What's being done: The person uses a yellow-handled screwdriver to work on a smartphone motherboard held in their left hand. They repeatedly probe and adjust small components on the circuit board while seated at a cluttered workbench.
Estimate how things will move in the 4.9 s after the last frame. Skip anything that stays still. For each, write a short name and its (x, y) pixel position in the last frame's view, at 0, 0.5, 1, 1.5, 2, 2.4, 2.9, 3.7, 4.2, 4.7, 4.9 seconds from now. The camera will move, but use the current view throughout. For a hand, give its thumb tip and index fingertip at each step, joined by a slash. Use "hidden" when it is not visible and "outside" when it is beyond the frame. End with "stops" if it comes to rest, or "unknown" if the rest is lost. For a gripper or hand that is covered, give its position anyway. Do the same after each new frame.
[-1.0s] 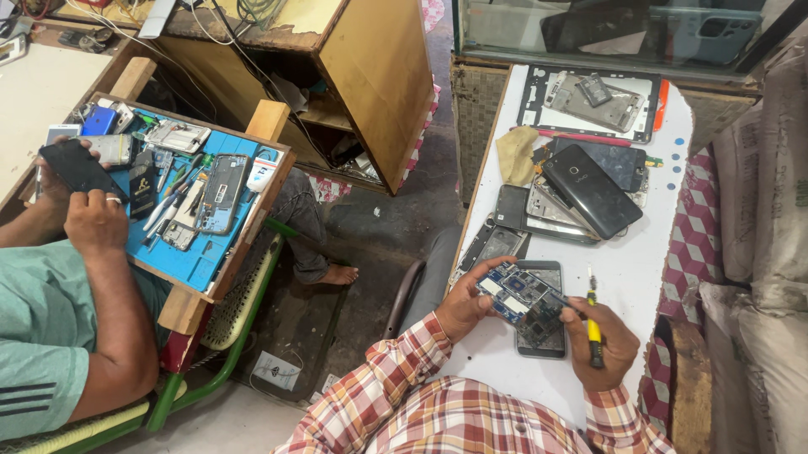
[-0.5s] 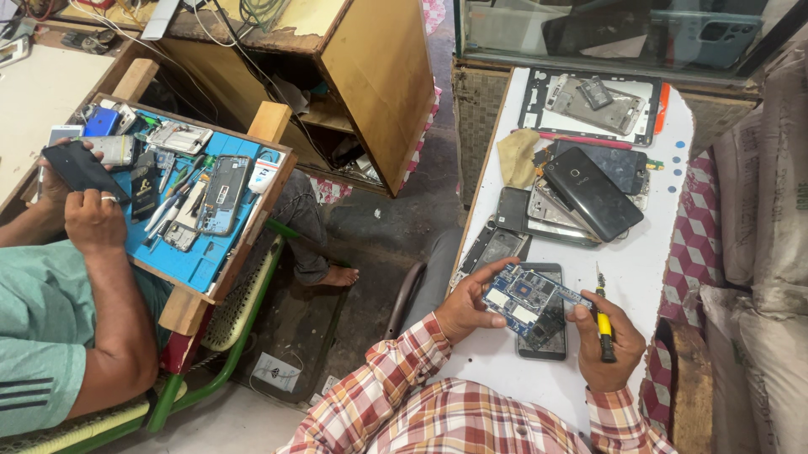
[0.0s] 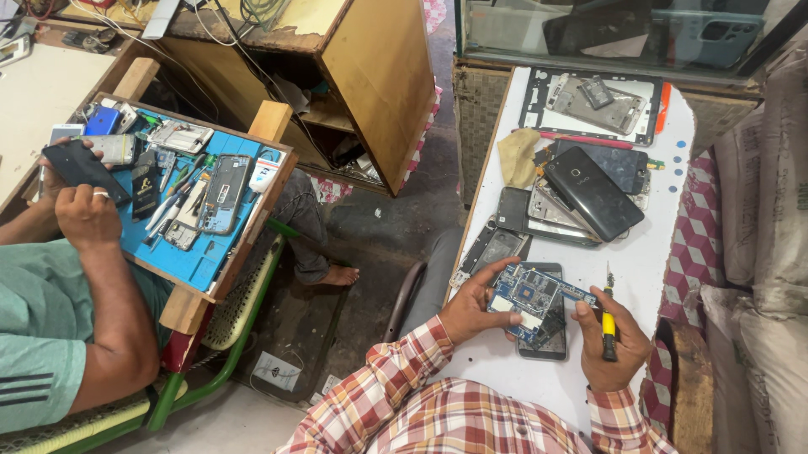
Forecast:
blue smartphone motherboard: (529, 299) (532, 300) (534, 304) (533, 303) (534, 304) (511, 288) (512, 276) (522, 285) (532, 291) (537, 300) (537, 299)
yellow-handled screwdriver: (609, 322) (615, 325) (619, 326) (616, 321) (613, 323) (610, 327) (574, 334) (565, 335) (566, 335) (564, 332) (560, 335)
left hand: (520, 320)/(520, 259) (522, 318)/(524, 263) (522, 321)/(528, 286) (521, 320)/(525, 294) (521, 320)/(528, 297) (506, 290)/(511, 284) (513, 293)/(516, 276) (520, 302)/(526, 281) (527, 316)/(521, 253) (529, 325)/(531, 261) (531, 323)/(531, 260)
right hand: (580, 305)/(594, 289) (586, 310)/(593, 298) (596, 310)/(598, 306) (597, 308)/(594, 302) (595, 303)/(583, 303) (598, 313)/(586, 298) (562, 324)/(570, 305) (552, 327)/(553, 311) (553, 327)/(554, 311) (548, 324)/(551, 308) (545, 328)/(548, 311)

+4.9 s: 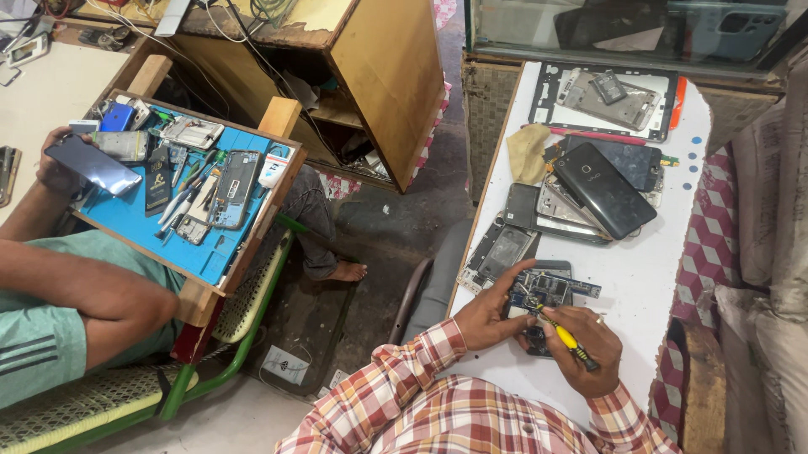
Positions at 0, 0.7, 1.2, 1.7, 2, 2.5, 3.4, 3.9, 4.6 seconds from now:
blue smartphone motherboard: (540, 298) (541, 299) (542, 292) (540, 289) (537, 294) (527, 281) (521, 262) (525, 268) (526, 275)
yellow-handled screwdriver: (563, 334) (563, 335) (570, 328) (567, 329) (569, 330) (586, 327) (572, 331) (589, 328) (590, 325)
left hand: (534, 321)/(536, 258) (533, 323)/(538, 261) (532, 320)/(533, 257) (530, 317)/(532, 254) (529, 319)/(532, 258) (522, 310)/(507, 241) (515, 296)/(489, 233) (517, 301)/(498, 239) (517, 304)/(501, 243)
right hand: (549, 327)/(551, 310) (550, 329)/(551, 311) (556, 320)/(557, 304) (554, 318)/(555, 304) (553, 321)/(554, 306) (572, 318)/(571, 302) (557, 322)/(554, 309) (570, 318)/(565, 309) (575, 316)/(567, 309)

